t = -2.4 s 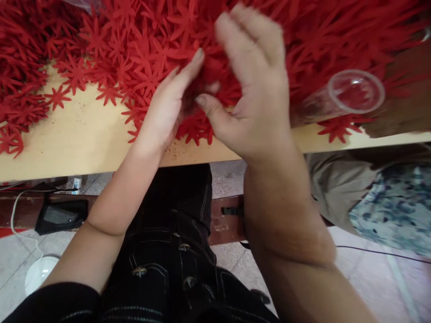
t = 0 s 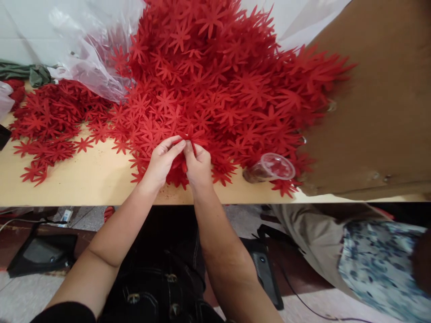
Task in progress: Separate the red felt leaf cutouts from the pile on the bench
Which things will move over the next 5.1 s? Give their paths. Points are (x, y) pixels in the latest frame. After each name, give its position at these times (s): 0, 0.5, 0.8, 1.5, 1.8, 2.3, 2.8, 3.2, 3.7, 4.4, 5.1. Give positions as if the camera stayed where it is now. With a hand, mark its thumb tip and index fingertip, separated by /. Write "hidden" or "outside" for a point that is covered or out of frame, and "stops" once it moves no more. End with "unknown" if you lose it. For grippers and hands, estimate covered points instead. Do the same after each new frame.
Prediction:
small stack of red felt leaf cutouts: (185, 144) (181, 143) (175, 146) (185, 151) (176, 147) (171, 150) (182, 142) (171, 148) (172, 148) (188, 143) (170, 152)
left hand: (182, 142)/(182, 137) (176, 136)/(178, 122) (169, 138)/(173, 124) (175, 141)/(182, 122) (159, 126)/(179, 113) (161, 129)/(182, 104) unknown

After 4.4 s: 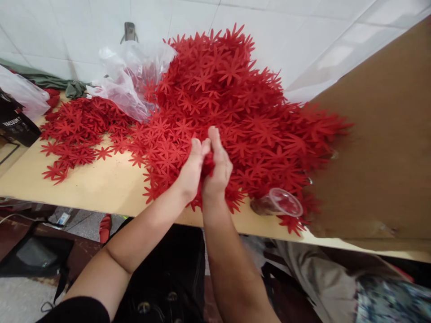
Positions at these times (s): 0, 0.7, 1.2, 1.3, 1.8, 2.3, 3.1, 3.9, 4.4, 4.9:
small stack of red felt leaf cutouts: (207, 165) (191, 172) (182, 165) (197, 161) (185, 165) (191, 162) (179, 152) (178, 127) (175, 128) (169, 134)
left hand: (193, 140)/(207, 130) (185, 148)/(199, 127) unknown
right hand: (213, 152)/(209, 128) (194, 161)/(187, 130) (186, 161)/(185, 123) (198, 145)/(199, 113) (187, 142)/(184, 114) (205, 134)/(181, 126) (182, 144)/(187, 136) (183, 120)/(181, 127) (180, 124)/(181, 136) (181, 129)/(188, 130)

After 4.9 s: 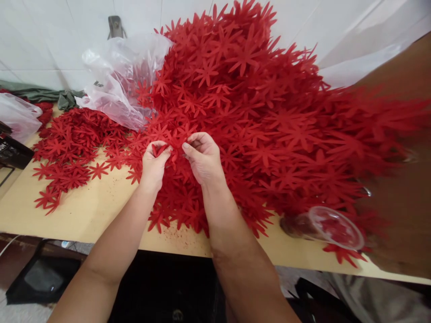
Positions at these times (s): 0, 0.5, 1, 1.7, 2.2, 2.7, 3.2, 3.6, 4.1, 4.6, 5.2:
small stack of red felt leaf cutouts: (168, 149) (178, 144) (171, 147) (163, 143) (165, 151) (175, 149) (170, 149) (168, 146) (179, 139) (159, 134) (176, 143)
left hand: (172, 147)/(165, 146) (183, 148)/(181, 145) (181, 147)/(179, 141) (166, 141)/(162, 142) (158, 135)/(170, 139) (178, 147)/(176, 140) (172, 142)/(170, 137) (161, 138)/(171, 134) (181, 146)/(175, 137) (158, 139)/(152, 141) (172, 142)/(166, 135)
right hand: (182, 144)/(191, 141) (185, 143)/(190, 137) (200, 132)/(202, 148) (206, 133)/(213, 118) (167, 153)/(168, 146) (198, 132)/(197, 141) (226, 130)/(226, 117) (166, 153)/(169, 147) (182, 140)/(177, 141) (188, 138)/(192, 147) (204, 136)/(206, 127)

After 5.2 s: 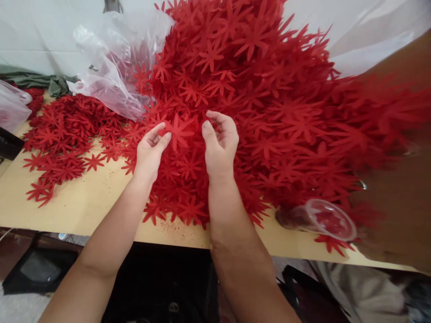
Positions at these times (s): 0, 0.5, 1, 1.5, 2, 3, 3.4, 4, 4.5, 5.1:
small stack of red felt leaf cutouts: (175, 133) (181, 135) (176, 136) (171, 139) (179, 135) (169, 143) (180, 138) (171, 138) (170, 140) (177, 135)
left hand: (171, 132)/(165, 124) (180, 137)/(174, 127) (176, 133)/(170, 138) (178, 137)/(165, 137) (179, 136)/(172, 133) (164, 130)/(169, 135) (180, 141)/(177, 138) (170, 139)/(167, 135) (168, 132)/(166, 136) (172, 132)/(167, 137)
right hand: (205, 125)/(208, 116) (186, 128)/(182, 131) (211, 118)/(206, 130) (220, 120)/(204, 117) (184, 130)/(184, 138) (168, 143)/(171, 138) (192, 125)/(190, 135) (204, 126)/(211, 110) (172, 138)/(175, 137) (199, 125)/(192, 124)

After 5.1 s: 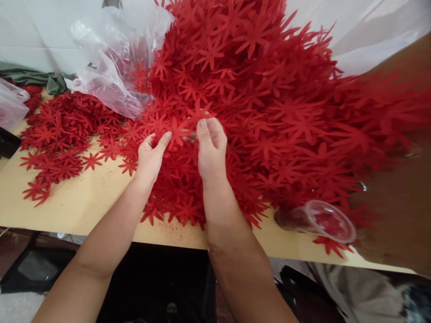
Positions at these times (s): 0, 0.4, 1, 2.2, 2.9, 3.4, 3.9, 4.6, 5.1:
left hand: (170, 131)/(166, 136) (183, 139)/(177, 140) (170, 132)/(170, 140) (171, 131)/(166, 144) (167, 130)/(164, 140) (164, 131)/(161, 133) (173, 138)/(170, 133) (167, 138)/(166, 125) (168, 136)/(170, 137)
right hand: (198, 124)/(191, 123) (194, 123)/(189, 140) (174, 135)/(174, 134) (204, 122)/(200, 130) (181, 132)/(183, 131) (178, 138)/(181, 119) (181, 131)/(184, 134) (205, 126)/(206, 120) (170, 138)/(172, 137)

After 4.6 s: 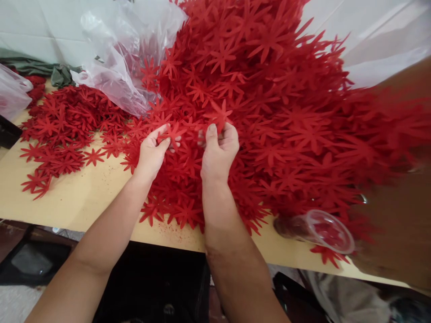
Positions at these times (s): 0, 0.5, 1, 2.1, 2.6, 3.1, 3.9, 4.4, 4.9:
large handful of red felt leaf cutouts: hidden hidden hidden (190, 156) (187, 162) (201, 132) outside (315, 102) (363, 87)
left hand: (172, 138)/(171, 125) (174, 135)/(176, 137) (174, 135)/(174, 138) (192, 172)/(172, 125) (171, 178)/(166, 139) (192, 151)/(197, 141) (192, 150)/(187, 136) unknown
right hand: (212, 128)/(213, 121) (176, 138)/(178, 137) (176, 140)/(179, 132) (204, 127)/(212, 113) (189, 171)/(223, 141) (177, 159)/(192, 135) (370, 41)/(404, 14) (277, 115)/(315, 98) (429, 56)/(409, 91)

